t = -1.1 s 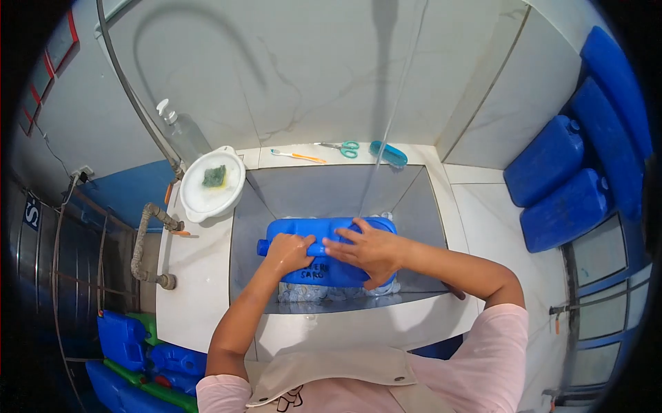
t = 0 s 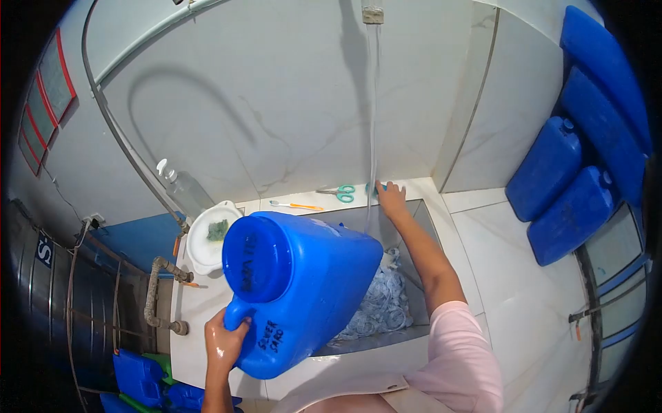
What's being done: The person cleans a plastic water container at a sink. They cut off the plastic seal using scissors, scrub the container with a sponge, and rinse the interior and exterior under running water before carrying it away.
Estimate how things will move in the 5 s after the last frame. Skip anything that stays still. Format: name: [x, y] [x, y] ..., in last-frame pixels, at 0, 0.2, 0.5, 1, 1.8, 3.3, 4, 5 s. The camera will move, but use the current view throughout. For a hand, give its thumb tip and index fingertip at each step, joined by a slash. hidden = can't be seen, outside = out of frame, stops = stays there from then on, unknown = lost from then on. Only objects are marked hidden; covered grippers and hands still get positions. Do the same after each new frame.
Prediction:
blue plastic water container: [297, 289] [288, 296] [294, 297] [294, 297] [317, 286] [330, 288] [347, 279] [275, 289]
teal scrub brush: [379, 190] [360, 212] hidden hidden [376, 187] stops
left hand: [247, 320]/[243, 313] [234, 337]/[231, 330] [238, 335]/[236, 333] [240, 336]/[237, 341] [267, 314]/[264, 308] [290, 294]/[285, 288] [329, 276]/[335, 257] [208, 327]/[197, 318]
right hand: [381, 190]/[381, 179] [368, 212]/[365, 206] [359, 275]/[351, 275] [370, 254]/[361, 259] [386, 193]/[380, 177] [363, 208]/[360, 212] [359, 207]/[356, 211] [356, 231]/[350, 235]

